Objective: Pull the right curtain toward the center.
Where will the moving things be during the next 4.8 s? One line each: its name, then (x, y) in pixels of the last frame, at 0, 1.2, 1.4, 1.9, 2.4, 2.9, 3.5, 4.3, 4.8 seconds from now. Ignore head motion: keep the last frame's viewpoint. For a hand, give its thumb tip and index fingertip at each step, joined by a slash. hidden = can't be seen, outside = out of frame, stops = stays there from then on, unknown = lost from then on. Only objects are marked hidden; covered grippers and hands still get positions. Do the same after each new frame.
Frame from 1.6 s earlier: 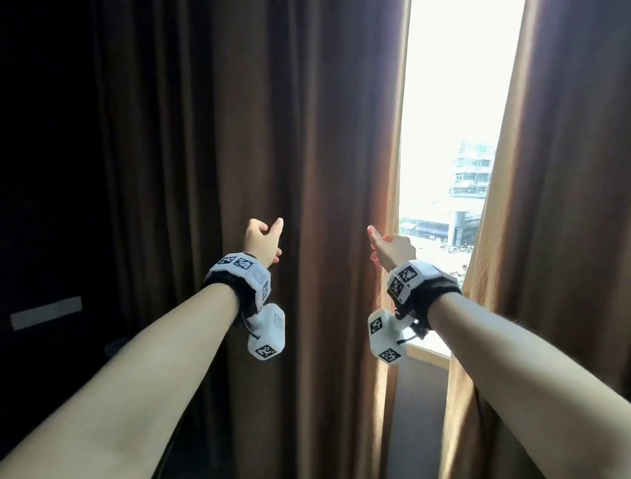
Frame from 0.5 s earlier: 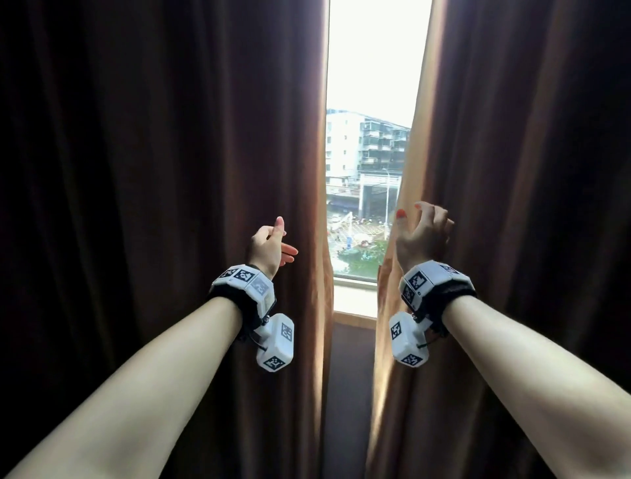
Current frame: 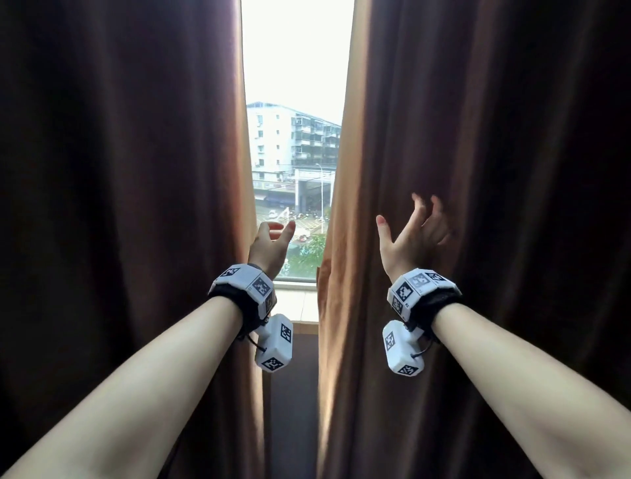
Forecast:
brown curtain with gray lining: (444, 217) (451, 231) (501, 236) (582, 227) outside outside outside outside outside
left hand: (292, 220)/(284, 227) (454, 221)/(450, 199) (483, 217)/(485, 201) (567, 209)/(506, 191) outside outside outside outside outside
right hand: (381, 217)/(413, 198) (433, 196)/(508, 186) (485, 217)/(567, 194) (576, 219)/outside outside outside outside outside outside

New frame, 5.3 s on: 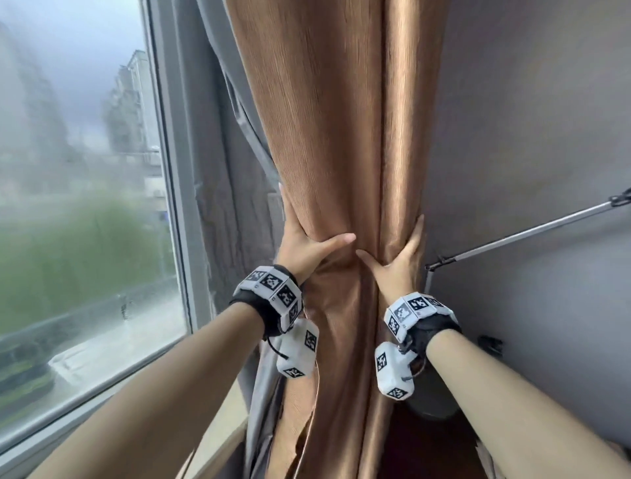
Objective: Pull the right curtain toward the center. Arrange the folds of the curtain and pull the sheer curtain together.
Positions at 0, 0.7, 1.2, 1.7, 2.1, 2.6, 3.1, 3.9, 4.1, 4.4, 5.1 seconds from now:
brown curtain with gray lining: (355, 237) (352, 220) (341, 216) (278, 220) (293, 223) (325, 223) (336, 219) (367, 208) (357, 211) (358, 212) (348, 216)
left hand: (356, 233)/(291, 188) (361, 221)/(285, 185) (337, 212)/(269, 183) (273, 219)/(195, 187) (306, 231)/(239, 191) (325, 220)/(259, 190) (336, 216)/(274, 192) (378, 210)/(330, 185) (379, 212)/(324, 185) (363, 209)/(317, 187) (360, 208)/(313, 187)
right hand: (357, 249)/(423, 218) (348, 261)/(365, 226) (337, 250)/(389, 215) (255, 257)/(307, 223) (268, 253)/(306, 230) (323, 251)/(369, 221) (335, 245)/(372, 211) (368, 233)/(388, 209) (359, 233)/(356, 218) (370, 226)/(379, 216) (355, 224)/(352, 215)

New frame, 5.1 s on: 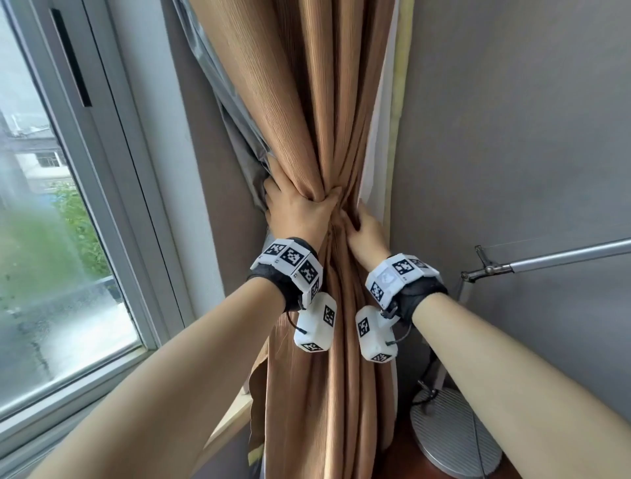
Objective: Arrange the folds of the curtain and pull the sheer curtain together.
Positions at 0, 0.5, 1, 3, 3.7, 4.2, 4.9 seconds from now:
brown curtain with gray lining: (327, 198) (297, 189) (295, 187) (252, 220) (230, 215) (232, 216) (236, 214)
white sheer curtain: (375, 188) (353, 194) (359, 187) (305, 214) (318, 221) (313, 217) (304, 224)
left hand: (342, 187)/(267, 153) (311, 191)/(253, 159) (311, 190)/(252, 158) (279, 223)/(218, 188) (252, 219)/(218, 196) (259, 215)/(220, 200) (263, 216)/(225, 199)
right hand: (340, 210)/(341, 194) (323, 224)/(318, 221) (349, 191)/(401, 167) (256, 272)/(279, 231) (323, 205)/(380, 186) (330, 198)/(372, 196) (318, 224)/(302, 229)

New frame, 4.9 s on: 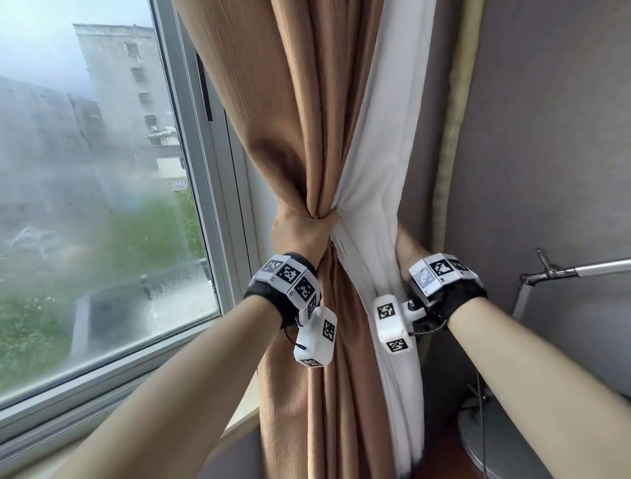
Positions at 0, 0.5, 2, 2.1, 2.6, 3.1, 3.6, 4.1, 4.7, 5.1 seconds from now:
brown curtain with gray lining: (313, 205) (306, 225) (326, 250) (329, 251) (333, 254) (329, 256) (315, 229) (305, 224) stops
white sheer curtain: (367, 217) (343, 221) (375, 232) (379, 234) (377, 249) (387, 250) (375, 421) (349, 406) (345, 402) (343, 403)
brown fabric tie strap: (286, 398) (286, 398) (286, 398) (286, 398) (286, 398) (286, 398) (286, 398) (286, 398) (289, 357) (268, 342)
left hand: (334, 207)/(304, 193) (322, 228)/(307, 205) (325, 269)/(305, 223) (329, 272)/(318, 227) (330, 278)/(322, 237) (327, 270)/(317, 236) (325, 272)/(296, 229) (253, 284)/(247, 288) (261, 312)/(254, 302) (233, 315)/(224, 320)
right hand: (380, 218)/(364, 223) (300, 238)/(309, 225) (321, 265)/(325, 246) (331, 268)/(326, 253) (336, 271)/(320, 265) (326, 285)/(323, 260) (279, 238)/(305, 225) (278, 224)/(305, 212) stops

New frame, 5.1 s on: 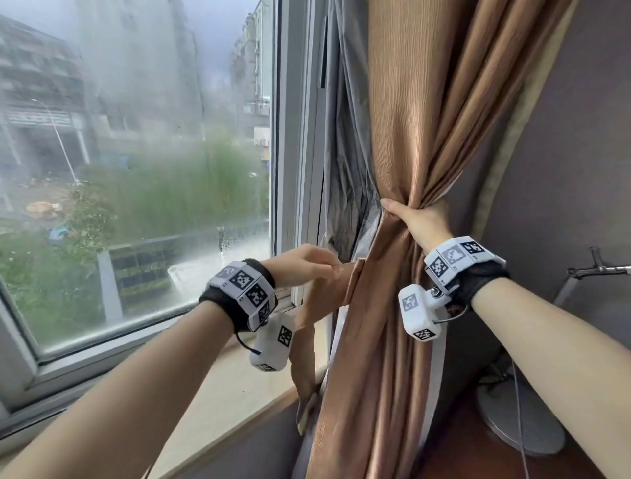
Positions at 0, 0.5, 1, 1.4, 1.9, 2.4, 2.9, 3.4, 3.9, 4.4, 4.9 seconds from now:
brown curtain with gray lining: (406, 198) (406, 197) (412, 198) (440, 210) (470, 222) (441, 219) (437, 215) (405, 213) (393, 220) stops
white sheer curtain: (437, 360) (436, 360) (437, 363) (466, 382) (513, 410) (487, 402) (486, 400) (442, 258) (426, 227) stops
brown fabric tie strap: (311, 311) (285, 271) (350, 255) (369, 276) (390, 295) hidden hidden hidden hidden hidden hidden
left hand: (341, 276)/(336, 280) (314, 222)/(313, 220) (341, 223)/(347, 208) (379, 233)/(397, 240) (393, 239)/(411, 245) (455, 272)/(374, 213) (464, 259)/(369, 217) (420, 224)/(346, 198) stops
right hand: (382, 198)/(403, 189) (382, 200)/(403, 191) (389, 200)/(410, 190) (410, 221)/(416, 209) (452, 230)/(428, 227) (422, 224)/(419, 210) (421, 215)/(423, 207) (398, 215)/(393, 208) (410, 226)/(401, 226) (410, 239)/(418, 240) (415, 232)/(408, 235)

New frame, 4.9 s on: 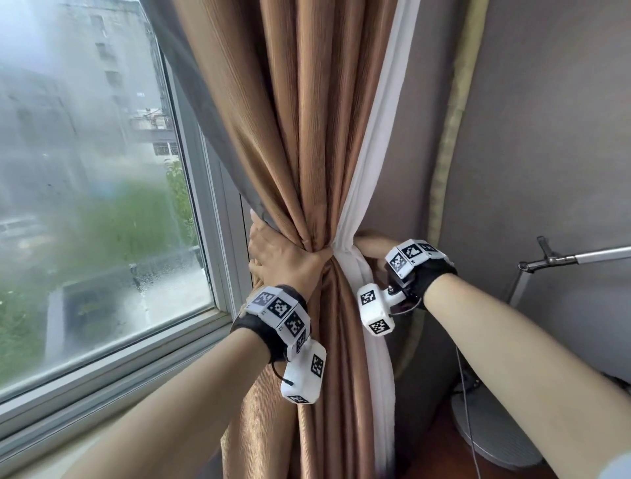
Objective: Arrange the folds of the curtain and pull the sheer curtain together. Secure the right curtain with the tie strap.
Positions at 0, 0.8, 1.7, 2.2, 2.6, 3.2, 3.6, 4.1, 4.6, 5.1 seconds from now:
brown curtain with gray lining: (309, 237) (307, 237) (311, 243) (308, 244) (306, 242) (336, 245) (313, 235) (314, 234) (361, 232) (406, 225)
white sheer curtain: (345, 242) (344, 246) (350, 251) (361, 254) (373, 250) (391, 219) (370, 215) outside hidden hidden
brown fabric tie strap: hidden (388, 254) (385, 243) (417, 263) (437, 261) (368, 299) (303, 280) (300, 269) (354, 260) (416, 256)
left hand: (334, 237)/(250, 211) (334, 238)/(250, 213) (336, 243)/(258, 218) (331, 248)/(264, 220) (328, 251)/(284, 226) (353, 258)/(292, 229) (293, 310)/(274, 247) (272, 269)/(266, 279) (354, 255)/(327, 266) (423, 258)/(406, 253)
right hand: (346, 242)/(343, 244) (361, 239)/(370, 250) (427, 253)/(405, 241) (462, 262)/(441, 254) (468, 258)/(460, 253) (337, 276)/(352, 285) (277, 241)/(315, 252) (298, 239)/(333, 247) (345, 240)/(383, 254) (412, 250)/(424, 250)

